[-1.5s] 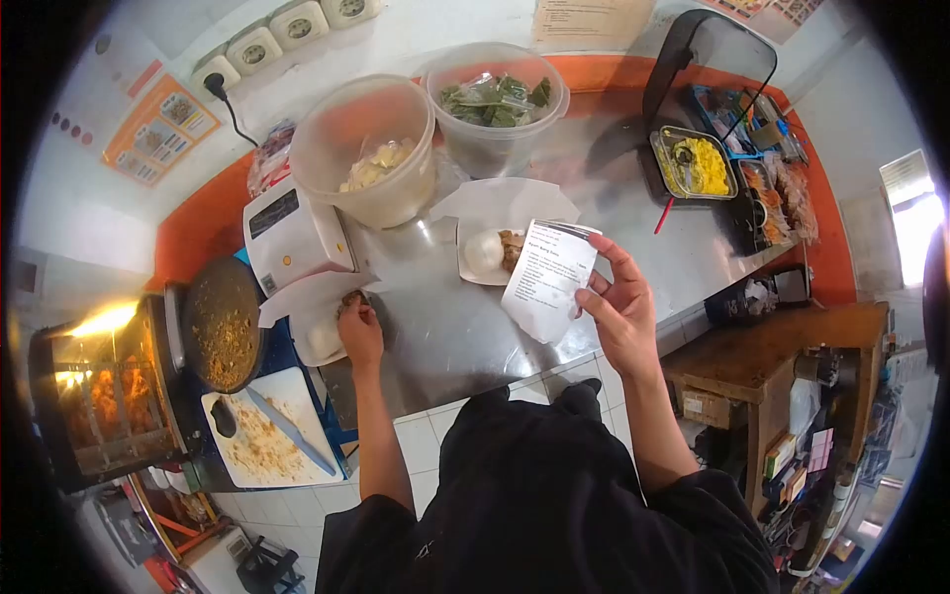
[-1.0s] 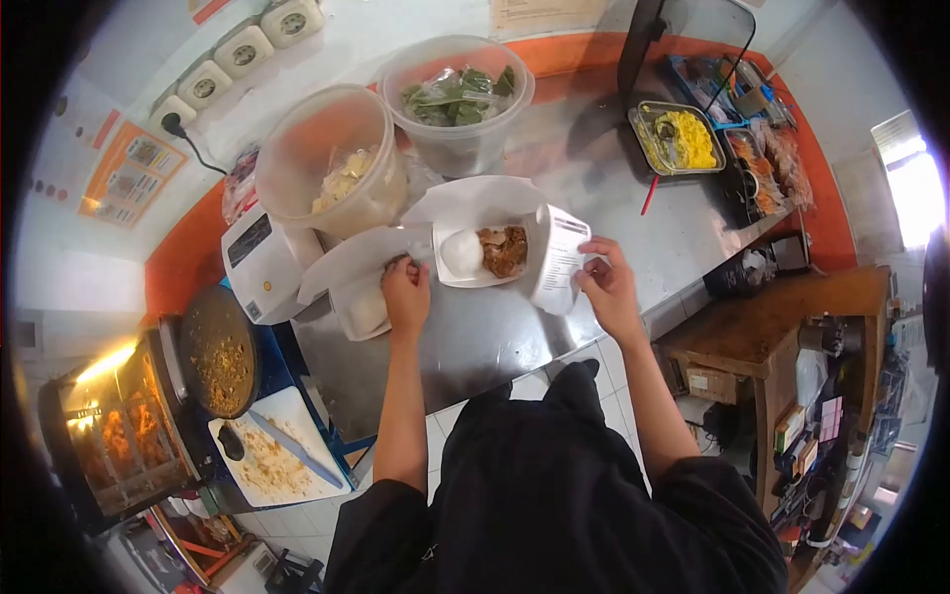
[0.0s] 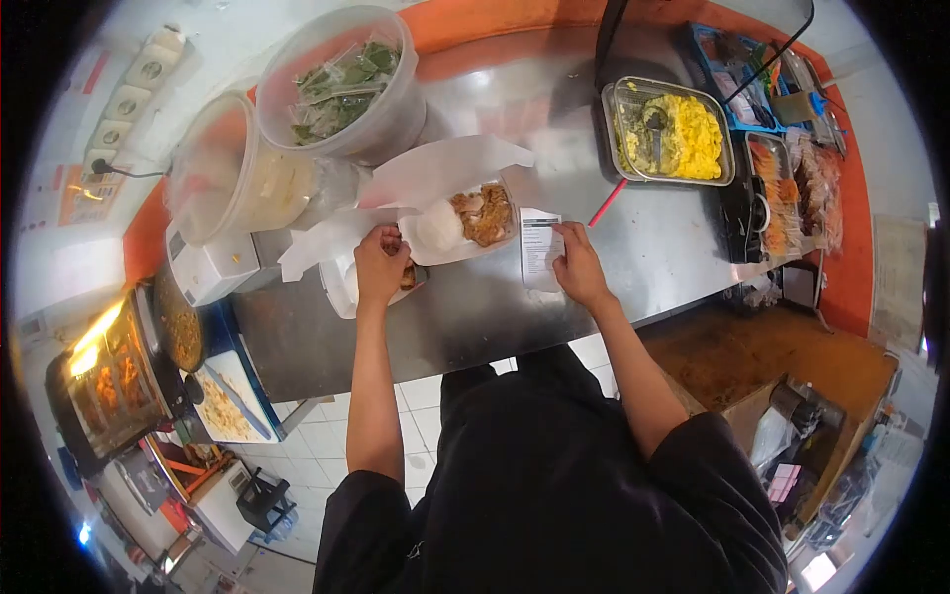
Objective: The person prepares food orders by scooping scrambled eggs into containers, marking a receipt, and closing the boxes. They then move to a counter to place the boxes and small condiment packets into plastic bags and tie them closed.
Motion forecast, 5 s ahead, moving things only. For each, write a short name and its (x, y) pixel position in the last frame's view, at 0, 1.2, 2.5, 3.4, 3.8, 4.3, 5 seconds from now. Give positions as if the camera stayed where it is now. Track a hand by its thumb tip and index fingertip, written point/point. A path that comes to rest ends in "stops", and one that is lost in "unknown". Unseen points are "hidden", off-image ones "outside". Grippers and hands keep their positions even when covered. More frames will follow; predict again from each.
red cardboard meal box: (349, 267) (375, 263) stops
orange sauce packet: hidden hidden (533, 194) (494, 201) stops
left hand: (405, 243)/(400, 234) (505, 254)/(509, 245) (542, 374)/(533, 355) (530, 396)/(525, 393) (531, 398)/(526, 392) (522, 401)/(518, 391) (521, 396)/(515, 389)
right hand: (562, 260)/(556, 227) (553, 252)/(554, 209) (579, 187)/(575, 183) (799, 241)/(802, 238) (784, 236)/(788, 232) (790, 228)/(806, 224) (797, 221)/(798, 215)

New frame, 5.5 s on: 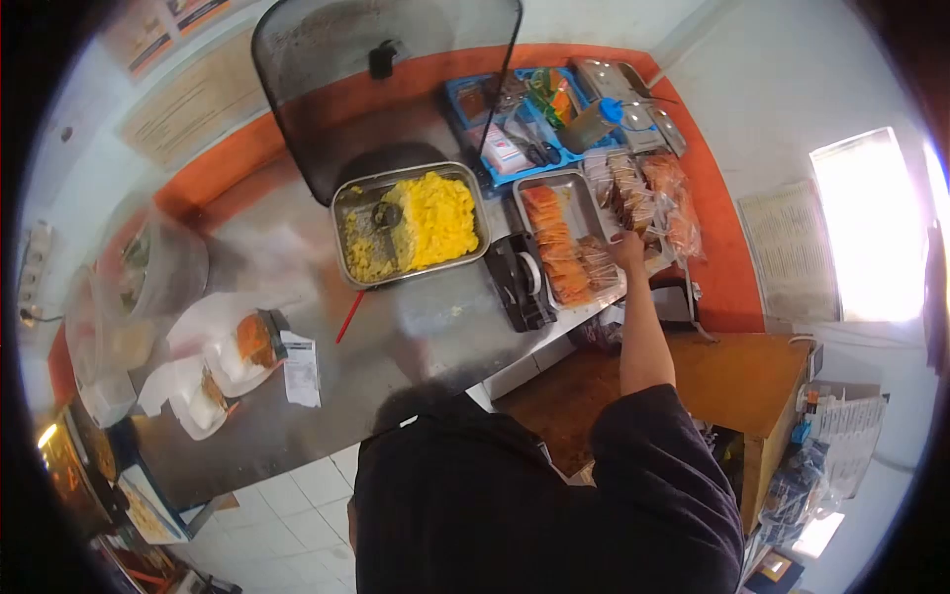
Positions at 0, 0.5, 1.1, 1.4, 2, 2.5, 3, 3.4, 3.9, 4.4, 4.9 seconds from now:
brown sauce packet: hidden (607, 188) (211, 391) (206, 384) stops
clear packet of green leaves: hidden hidden hidden hidden hidden (126, 253) (184, 395) (194, 403) (207, 412) (219, 421) (219, 421)
clear packet of green leaves: hidden hidden hidden hidden hidden hidden (175, 405) (212, 407) (226, 356) stops
metal serving scoop: (386, 217) (386, 217) (386, 217) (386, 217) (386, 217) (386, 217) (386, 217) (386, 217) (387, 217) (413, 213) (357, 229)
left hand: (359, 481)/(360, 481) (352, 451)/(354, 456) (328, 507)/(330, 504) (265, 500)/(269, 492) (159, 249)/(162, 231) (100, 254)/(107, 242) (128, 402)/(125, 398) (176, 416)/(167, 398) (209, 392)/(209, 376) (332, 314)/(321, 277) (350, 291)/(332, 255)
right hand: (603, 246)/(615, 241) (599, 225)/(595, 209) (184, 397)/(182, 391) (251, 388)/(263, 381) (410, 492)/(419, 502) (403, 477)/(411, 485) (402, 465)/(408, 461) (359, 449)/(372, 451) (389, 243)/(402, 247) (418, 242)/(419, 231) (375, 249)/(372, 244)

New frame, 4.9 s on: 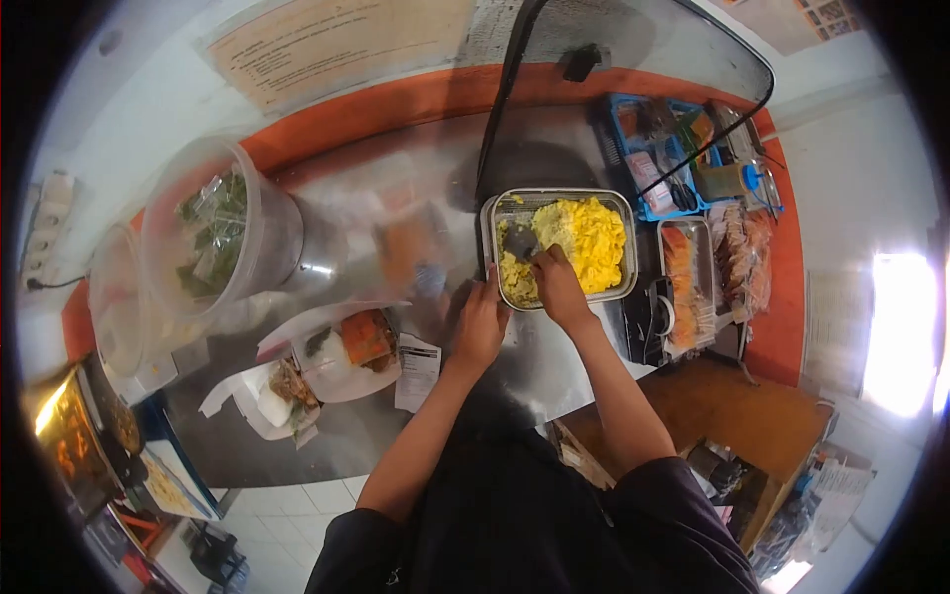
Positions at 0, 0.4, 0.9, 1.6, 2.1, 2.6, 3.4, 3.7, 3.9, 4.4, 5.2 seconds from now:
metal serving scoop: (521, 242) (517, 286) (527, 290) (463, 320) (372, 360) (591, 272) (564, 278) (557, 276) (556, 283) (537, 251) (537, 269)
left hand: (504, 309)/(491, 266) (511, 312)/(497, 262) (515, 316)/(499, 267) (415, 384)/(401, 365) (367, 454)/(360, 436) (516, 345)/(495, 301) (521, 316)/(498, 276) (523, 315)/(501, 274) (522, 315)/(500, 274) (521, 319)/(497, 277) (516, 337)/(497, 293)
right hand: (540, 270)/(536, 262) (534, 307)/(530, 302) (557, 296)/(550, 294) (503, 324)/(496, 319) (394, 383)/(394, 373) (601, 302)/(597, 293) (581, 310)/(576, 296) (579, 310)/(574, 296) (574, 316)/(567, 301) (552, 285)/(547, 268) (573, 279)/(562, 278)

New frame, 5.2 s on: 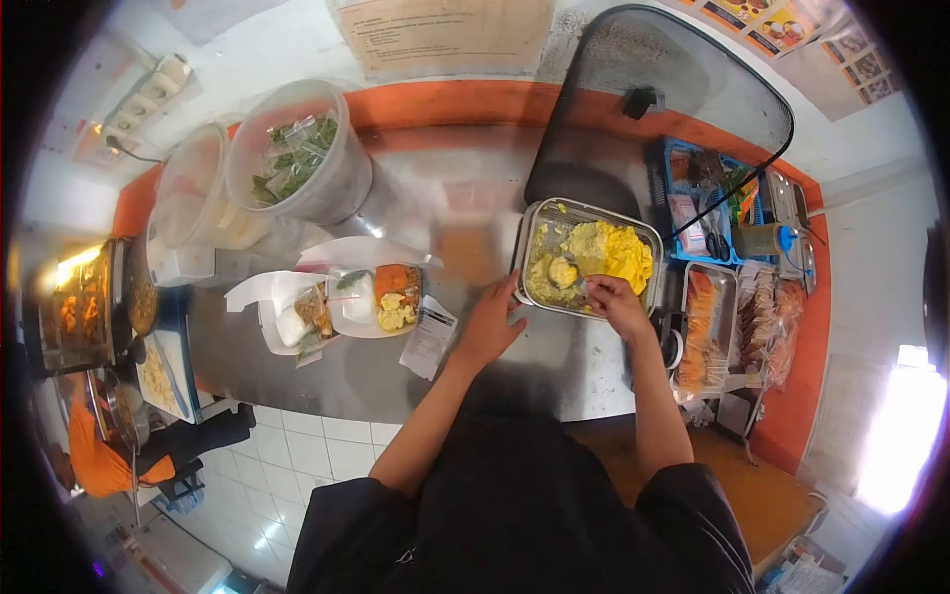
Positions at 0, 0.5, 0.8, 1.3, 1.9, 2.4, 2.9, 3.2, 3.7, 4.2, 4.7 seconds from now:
clear packet of green leaves: (309, 347) (309, 347) (305, 340) (295, 329) stops
metal serving scoop: (564, 273) (378, 315) (323, 322) (388, 284) (573, 265) stops
red pen: (495, 315) (495, 315) (495, 315) (495, 315) (497, 316) (472, 358) (437, 367) (443, 368) (446, 376) stops
left hand: (526, 320)/(520, 275) (323, 383)/(302, 360) (286, 360)/(277, 340) (274, 319)/(265, 306) (419, 384)/(423, 364) (428, 398)/(431, 369) (417, 397)/(418, 369) stops
right hand: (592, 286)/(584, 284) (381, 323)/(381, 321) (324, 343)/(321, 332) (382, 313)/(380, 308) (509, 331)/(506, 317) (460, 355)/(469, 349) (426, 356)/(429, 350) (430, 356)/(434, 352) (439, 361)/(441, 357) (423, 361)/(426, 358) (425, 364)/(428, 360)

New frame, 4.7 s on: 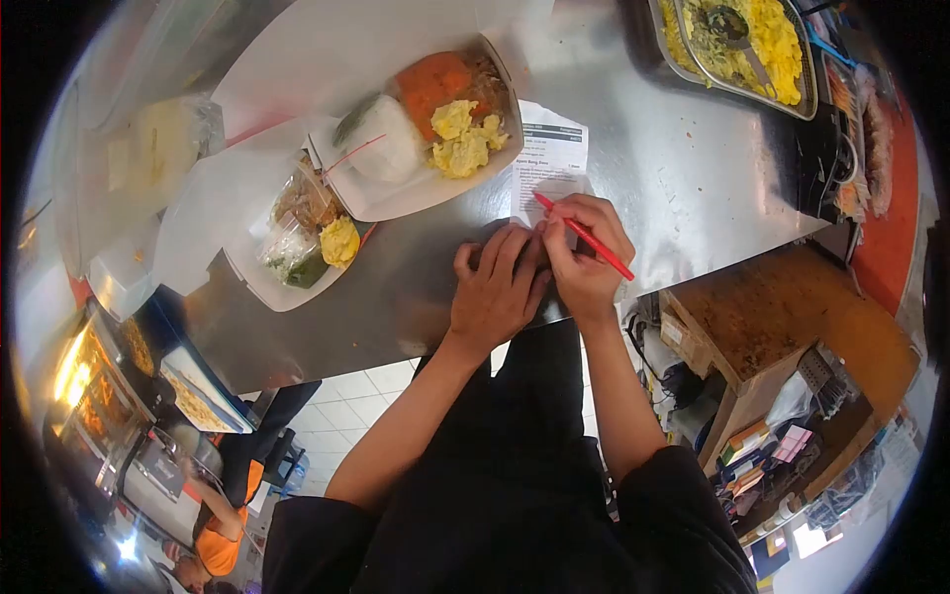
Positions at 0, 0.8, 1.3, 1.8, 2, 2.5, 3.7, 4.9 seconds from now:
red cardboard meal box: (408, 114) (408, 114) (408, 114) (450, 98) (482, 107) stops
white paper receipt: (551, 166) (547, 170) (585, 197) stops
red pen: (583, 235) (585, 249) (615, 102) stops
left hand: (543, 276)/(536, 237) (538, 274)/(529, 239) (444, 259)/(407, 229) (370, 218)/(285, 134) (458, 184)/(416, 106) (428, 154)/(372, 76) (481, 204)/(501, 128) (508, 188)/(506, 95)
right hand: (555, 220)/(560, 210) (550, 233)/(555, 223) (611, 175)/(618, 103) (590, 98)/(515, 28) (560, 191)/(536, 99) (550, 144)/(576, 54) (554, 189)/(537, 132) (821, 247)/(814, 252)

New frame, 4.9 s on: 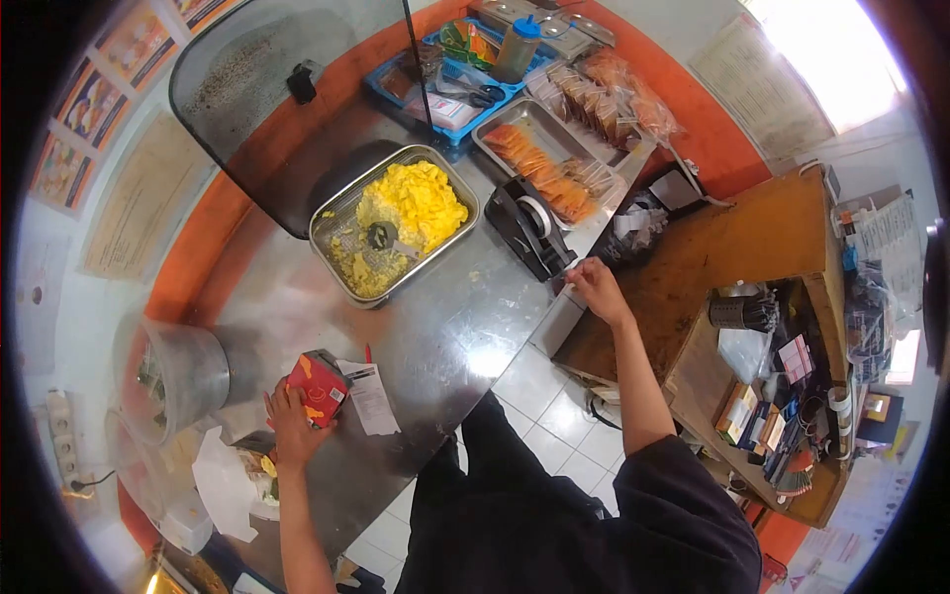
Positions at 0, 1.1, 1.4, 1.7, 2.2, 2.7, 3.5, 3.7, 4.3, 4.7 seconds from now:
red cardboard meal box: (242, 478) (242, 478) (247, 478) (273, 470) (286, 471) (298, 479) (315, 478) (311, 476) (297, 508) (298, 504)
red cardboard meal box: (316, 389) (344, 381) (315, 424) stops
strip of clear tape: (564, 279) (357, 415) hidden hidden hidden hidden hidden hidden hidden hidden
strip of clear tape: hidden hidden hidden hidden hidden hidden hidden hidden (560, 242) (569, 282)
left hand: (332, 425)/(300, 392) (340, 432)/(298, 402) (215, 517)/(191, 529) (268, 521)/(246, 517) (264, 525)/(237, 519) (292, 530)/(256, 519) (309, 529)/(280, 519) (308, 512)/(274, 488) (317, 526)/(278, 522) (338, 522)/(283, 521)
right hand: (572, 276)/(575, 284) (360, 419)/(370, 412) (253, 475)/(242, 454) (269, 488)/(227, 474) (272, 499)/(241, 473) (284, 509)/(258, 476) (327, 499)/(293, 496) (324, 502)/(297, 493) (564, 244)/(561, 248) (575, 277)/(574, 281)

